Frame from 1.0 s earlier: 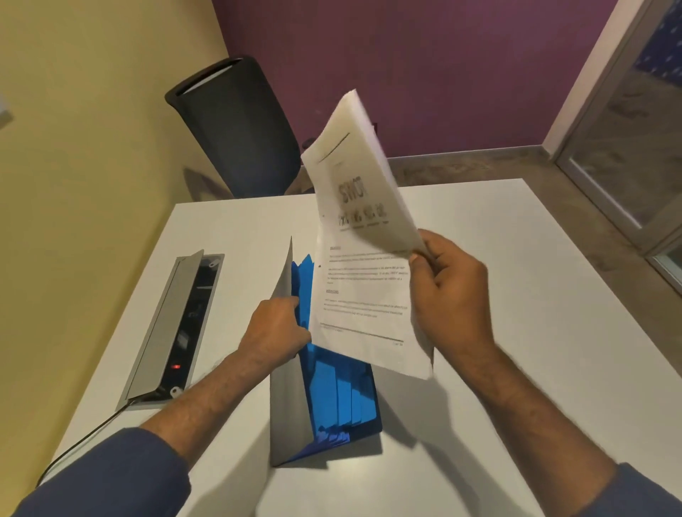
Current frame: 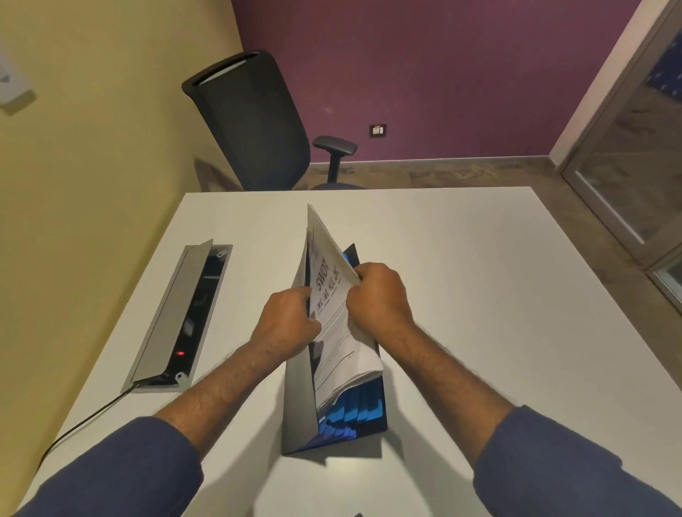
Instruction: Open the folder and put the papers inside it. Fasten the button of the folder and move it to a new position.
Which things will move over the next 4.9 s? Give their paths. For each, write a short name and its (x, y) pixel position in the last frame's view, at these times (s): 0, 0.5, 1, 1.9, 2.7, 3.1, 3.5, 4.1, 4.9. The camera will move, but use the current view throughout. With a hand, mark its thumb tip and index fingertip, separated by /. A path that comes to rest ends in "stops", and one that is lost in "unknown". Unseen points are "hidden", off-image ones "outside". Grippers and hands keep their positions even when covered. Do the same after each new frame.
stack of printed white papers: (339, 314) (328, 336) (335, 336) hidden hidden hidden hidden hidden hidden
black expanding folder with blue dividers: (330, 352) (328, 347) (324, 350) (318, 379) (330, 378) (329, 379) (329, 379) (329, 380) (297, 380)
left hand: (322, 318)/(314, 294) (318, 321)/(314, 297) (329, 321)/(322, 299) (373, 378)/(368, 356) (372, 398)/(358, 352) (371, 401)/(357, 355) (371, 402)/(358, 355) (305, 399)/(267, 385) (244, 389)/(238, 378)
right hand: (355, 288)/(349, 283) (332, 324)/(328, 319) (330, 328)/(341, 321) (397, 367)/(397, 372) (372, 366)/(370, 360) (368, 361)/(364, 362) (365, 363)/(369, 369) (372, 389)/(388, 393) (353, 406)/(366, 411)

